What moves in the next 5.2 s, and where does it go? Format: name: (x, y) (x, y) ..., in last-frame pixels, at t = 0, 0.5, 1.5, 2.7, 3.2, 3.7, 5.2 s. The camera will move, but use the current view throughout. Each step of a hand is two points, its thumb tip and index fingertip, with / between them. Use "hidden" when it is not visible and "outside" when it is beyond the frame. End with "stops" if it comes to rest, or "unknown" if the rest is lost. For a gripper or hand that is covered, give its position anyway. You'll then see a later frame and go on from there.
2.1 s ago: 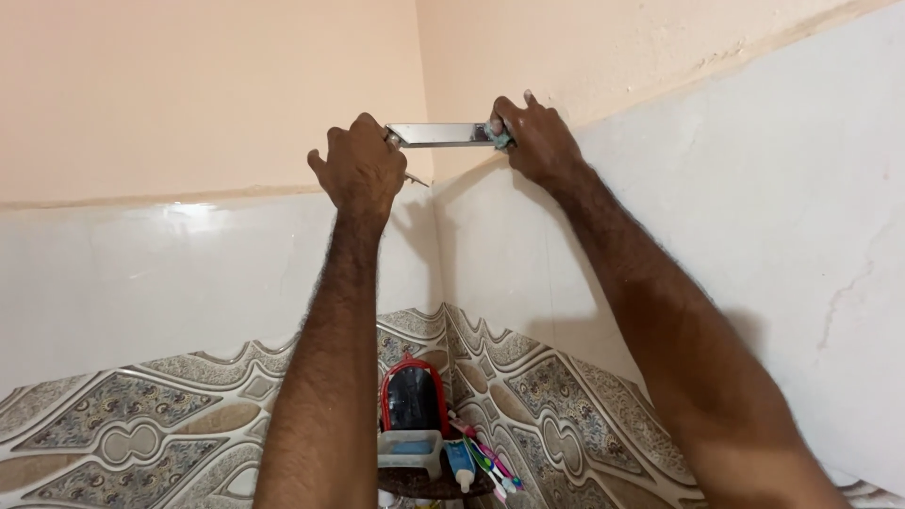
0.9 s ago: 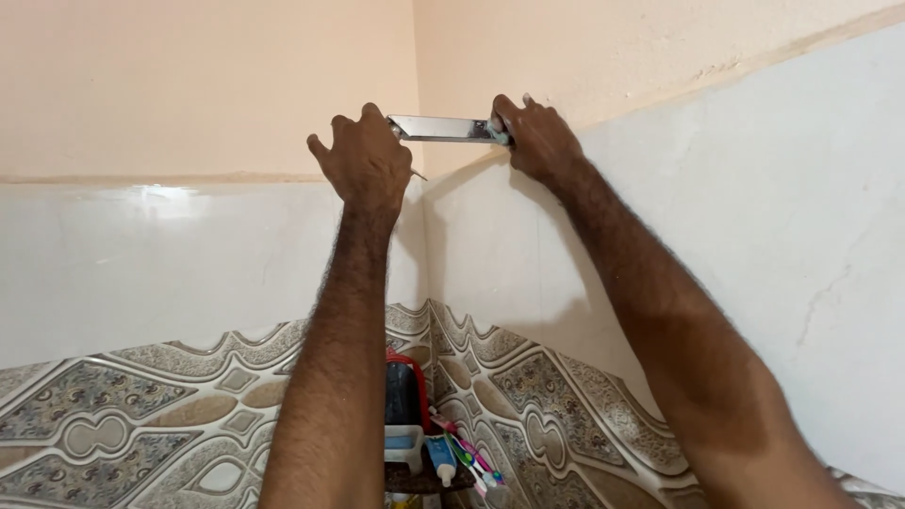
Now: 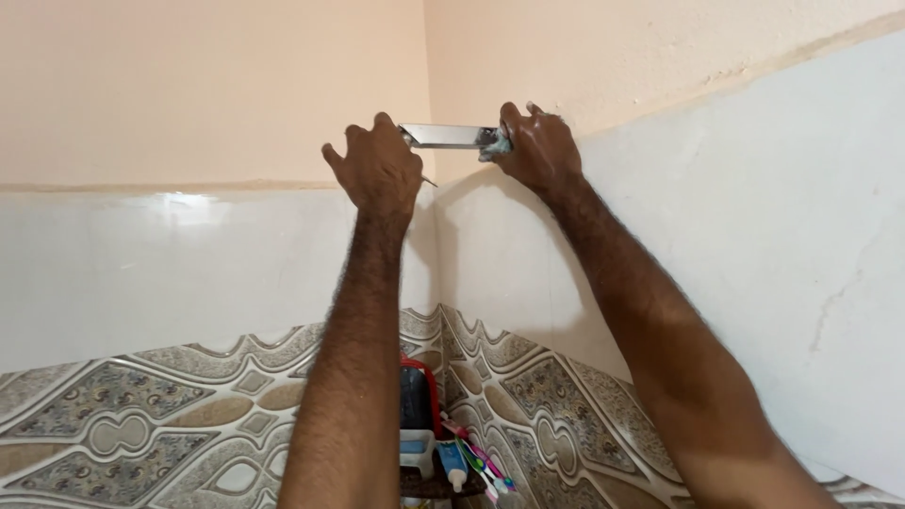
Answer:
teal scrubbing cloth: (498, 144) (507, 143) (498, 148) (478, 145) (458, 138) (414, 144) (466, 141)
left hand: (403, 156)/(390, 144) (402, 152)/(389, 146) (402, 154)/(393, 146) (399, 154)/(386, 143) (395, 152)/(386, 144) (389, 159)/(365, 124) (406, 162)/(381, 128)
right hand: (497, 143)/(511, 131) (524, 146)/(512, 134) (492, 152)/(510, 131) (452, 151)/(483, 134) (435, 143)/(442, 124) (409, 146)/(409, 129) (473, 117)/(489, 145)

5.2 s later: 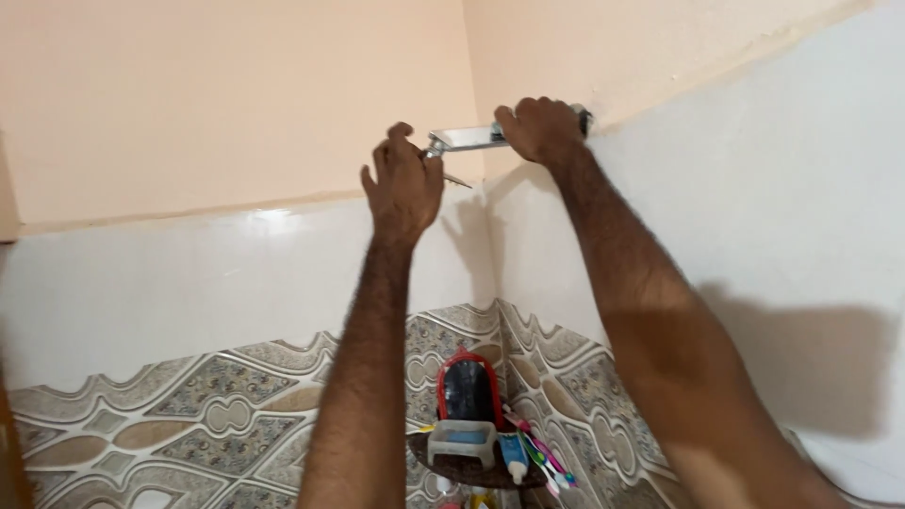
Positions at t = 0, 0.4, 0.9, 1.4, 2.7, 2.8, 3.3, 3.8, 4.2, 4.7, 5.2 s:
teal scrubbing cloth: (501, 131) (426, 137) (439, 143) (516, 125) (431, 139) (430, 137) (432, 138) (442, 163) (431, 146) (424, 151) (420, 141)
left hand: (438, 163)/(411, 131) (437, 166)/(413, 136) (438, 166)/(411, 137) (440, 161)/(416, 134) (413, 137)/(410, 136) stops
right hand: (505, 107)/(525, 132) (426, 123)/(443, 156) (437, 121)/(463, 146) (522, 115)/(535, 124) (438, 138)/(427, 113) (439, 143)/(426, 117) (455, 131)/(442, 119) (443, 144)/(435, 140) (454, 137)/(449, 128) (445, 122)/(440, 119) (448, 124)/(441, 121)

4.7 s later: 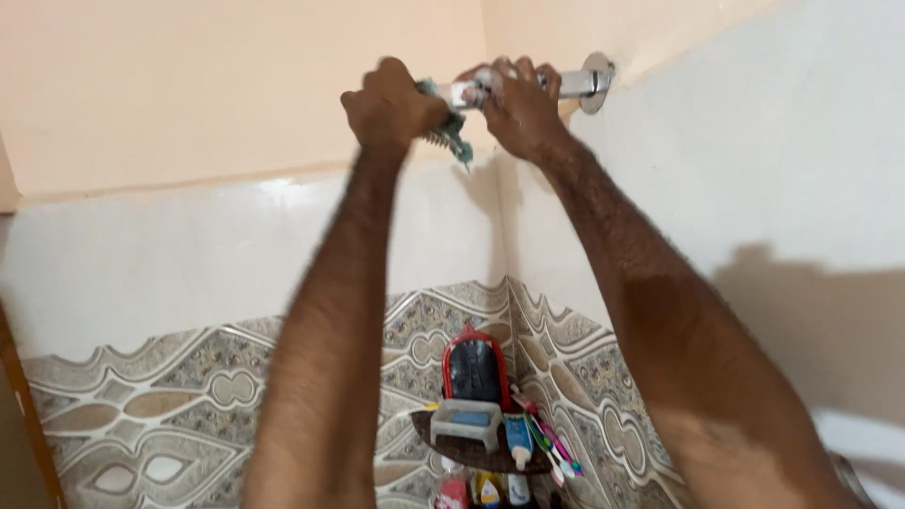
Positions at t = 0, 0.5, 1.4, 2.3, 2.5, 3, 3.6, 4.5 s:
teal scrubbing cloth: (443, 120) (438, 110) (442, 110) (477, 96) (458, 159) (458, 158) (436, 116) (445, 117)
left hand: (438, 108)/(422, 104) (434, 108)/(420, 111) (434, 105)/(423, 113) (418, 110)/(425, 50) (431, 116)/(406, 45) (436, 128)/(396, 43) (432, 111)/(405, 83) (435, 116)/(411, 103)

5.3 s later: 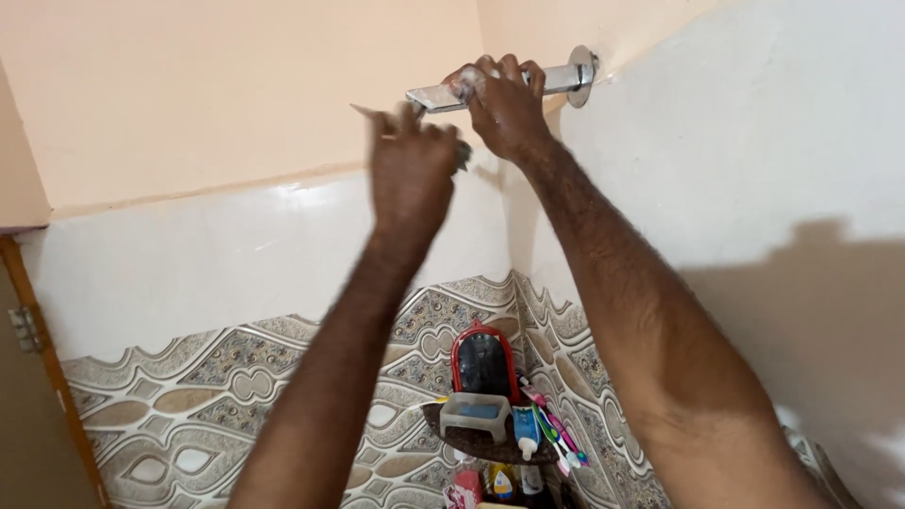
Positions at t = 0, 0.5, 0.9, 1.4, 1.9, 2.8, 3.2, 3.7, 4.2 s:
teal scrubbing cloth: (461, 153) (491, 169) (412, 110) (407, 109) (413, 103) (415, 103) (419, 109) (413, 83) (412, 91)
left hand: (441, 151)/(448, 145) (470, 178)/(483, 165) (393, 86)/(376, 72) (413, 105)/(397, 103) (411, 104)/(405, 87) (400, 90)/(400, 83) (406, 89)/(404, 90) (419, 87)/(402, 92) (409, 91)/(396, 91)
right hand: (458, 85)/(448, 90) (458, 85)/(452, 87) (458, 83)/(451, 89) (460, 80)/(450, 84) (461, 75)/(449, 78) (467, 78)/(454, 75) stops

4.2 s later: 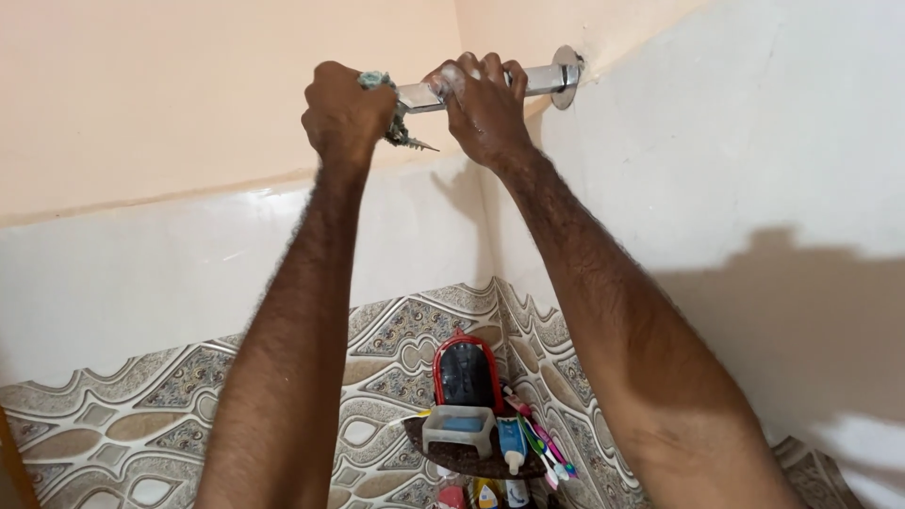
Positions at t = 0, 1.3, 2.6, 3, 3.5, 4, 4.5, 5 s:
teal scrubbing cloth: (386, 99) (386, 97) (376, 100) (389, 108) (385, 109) (393, 117) (401, 124) (399, 123)
left hand: (383, 98)/(370, 98) (387, 109)/(379, 113) (364, 95)/(356, 96) (391, 110)/(356, 73) (381, 107)/(362, 105) (397, 127)/(382, 119) (400, 122)/(368, 99) (390, 136)/(366, 118)

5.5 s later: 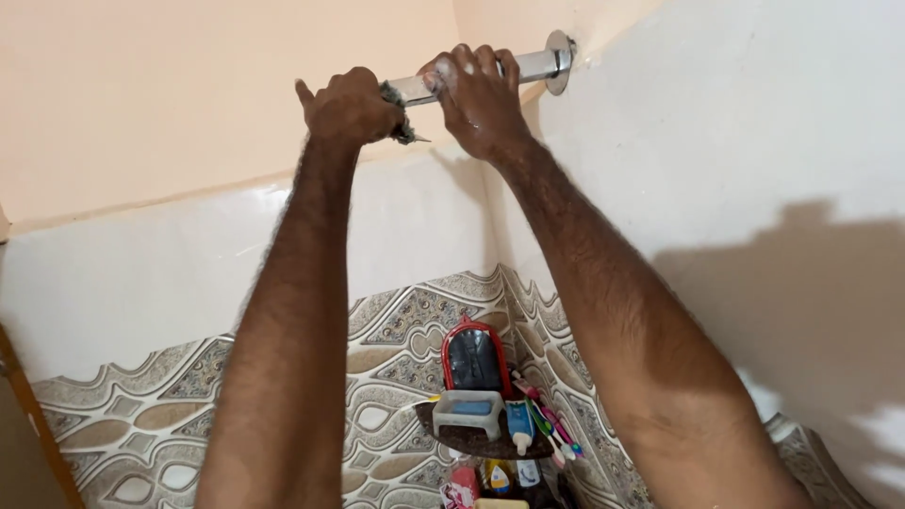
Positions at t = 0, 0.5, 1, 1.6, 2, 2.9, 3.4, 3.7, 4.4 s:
teal scrubbing cloth: (396, 107) (400, 123) (404, 119) (365, 153) (379, 150) (415, 168) (435, 177) (435, 171) (391, 154)
left hand: (396, 125)/(379, 117) (408, 116)/(379, 114) (391, 132)/(381, 130) (391, 108)/(373, 114) (387, 126)/(361, 131) (429, 201)/(426, 182) (448, 191)/(420, 148) (412, 160)/(394, 109) (372, 143)/(385, 138)
right hand: (433, 76)/(431, 74) (437, 77)/(435, 79) (440, 85)/(436, 85) (441, 89)/(441, 88) (443, 96)/(444, 92) (444, 124)/(444, 103) (432, 147)/(422, 147) (449, 162)/(443, 149) (397, 150)/(391, 153)

